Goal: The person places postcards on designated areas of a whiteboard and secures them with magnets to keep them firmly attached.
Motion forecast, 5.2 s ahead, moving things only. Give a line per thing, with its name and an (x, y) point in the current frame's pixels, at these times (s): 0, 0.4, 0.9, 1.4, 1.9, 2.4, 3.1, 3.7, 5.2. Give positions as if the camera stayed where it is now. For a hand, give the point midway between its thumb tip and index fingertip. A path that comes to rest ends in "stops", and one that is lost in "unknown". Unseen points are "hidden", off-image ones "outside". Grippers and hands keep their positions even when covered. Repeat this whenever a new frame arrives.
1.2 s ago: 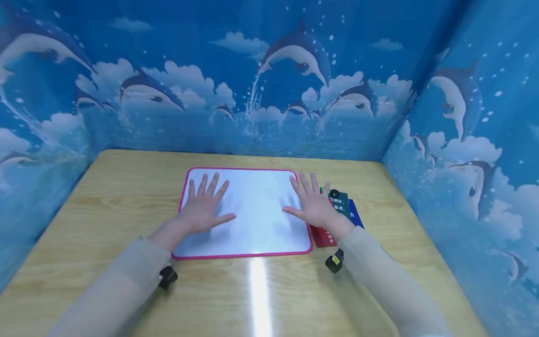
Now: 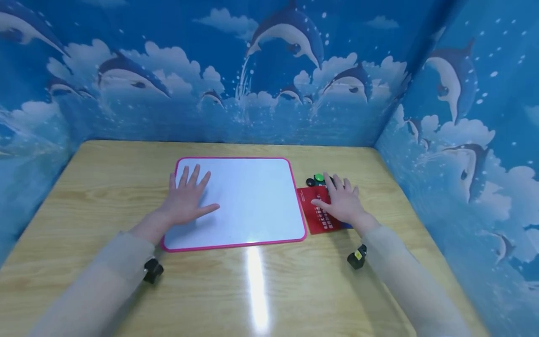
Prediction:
red postcard: (317, 211) (317, 211) (317, 211) (317, 211) (317, 207) (318, 206) (318, 207) (318, 208) (306, 189)
left hand: (212, 190) (203, 194) (192, 196) (190, 199) stops
right hand: (319, 188) (321, 192) (323, 193) (321, 195) (322, 195) (328, 192) (331, 192) (331, 192) (320, 174)

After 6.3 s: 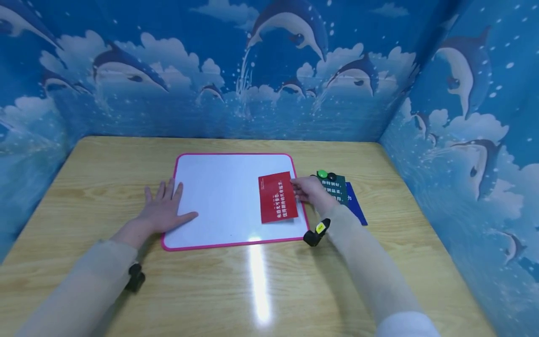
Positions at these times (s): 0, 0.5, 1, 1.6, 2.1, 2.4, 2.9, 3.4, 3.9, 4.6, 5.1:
round black magnet: (313, 178) (313, 178) (313, 178) (313, 178) (313, 178) (314, 178) (312, 178) (312, 175) (302, 172) (283, 171) (277, 174)
right hand: (290, 181) (291, 183) (305, 179) (320, 175) (315, 177) (315, 178) (313, 179) (313, 177) (301, 173) (284, 172) (277, 175)

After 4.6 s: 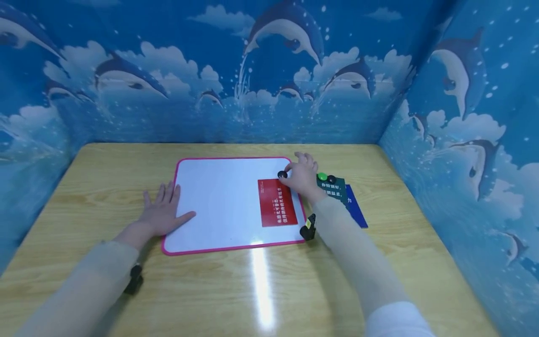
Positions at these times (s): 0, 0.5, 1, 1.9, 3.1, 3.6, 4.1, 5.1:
right hand: (283, 175) (276, 178) (275, 180) (285, 176) (347, 192) (341, 193) (335, 196) (335, 190)

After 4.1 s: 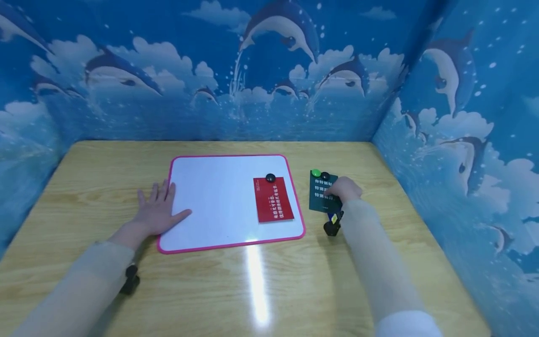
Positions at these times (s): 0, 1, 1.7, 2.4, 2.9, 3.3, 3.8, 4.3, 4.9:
dark green postcard: (323, 192) (323, 192) (329, 192) (328, 191) (331, 191) (332, 191) (341, 189) (341, 186) (334, 179)
round green magnet: (316, 172) (316, 173) (319, 173) (317, 171) (304, 169) stops
right hand: (330, 193) (330, 187) (343, 185) (344, 182) (347, 182) (348, 182) (355, 180) (357, 178) (351, 172)

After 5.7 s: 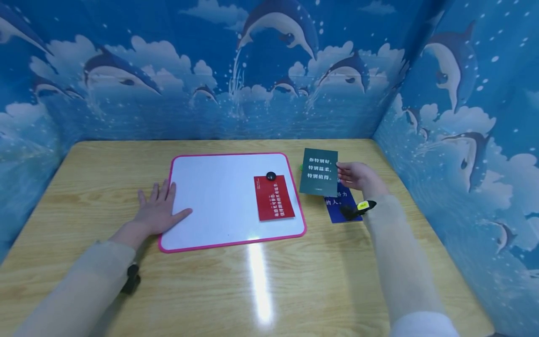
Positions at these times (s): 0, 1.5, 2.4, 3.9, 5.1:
dark green postcard: (319, 172) (254, 187) (233, 197) stops
right hand: (335, 165) (268, 175) (248, 185) (317, 167) (319, 170)

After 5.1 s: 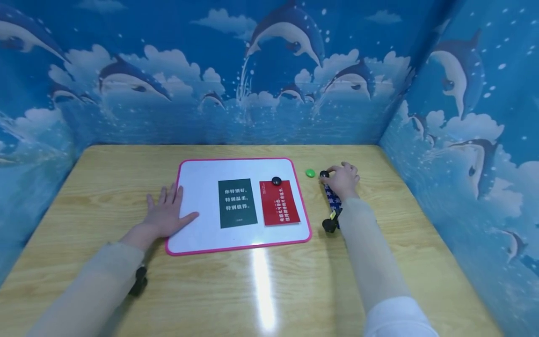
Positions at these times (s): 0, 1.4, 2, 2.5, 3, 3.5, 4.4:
round black magnet: (324, 174) (273, 166) (245, 174) (236, 179) stops
right hand: (325, 175) (272, 167) (243, 175) (235, 180) (232, 181) (234, 183) (244, 177)

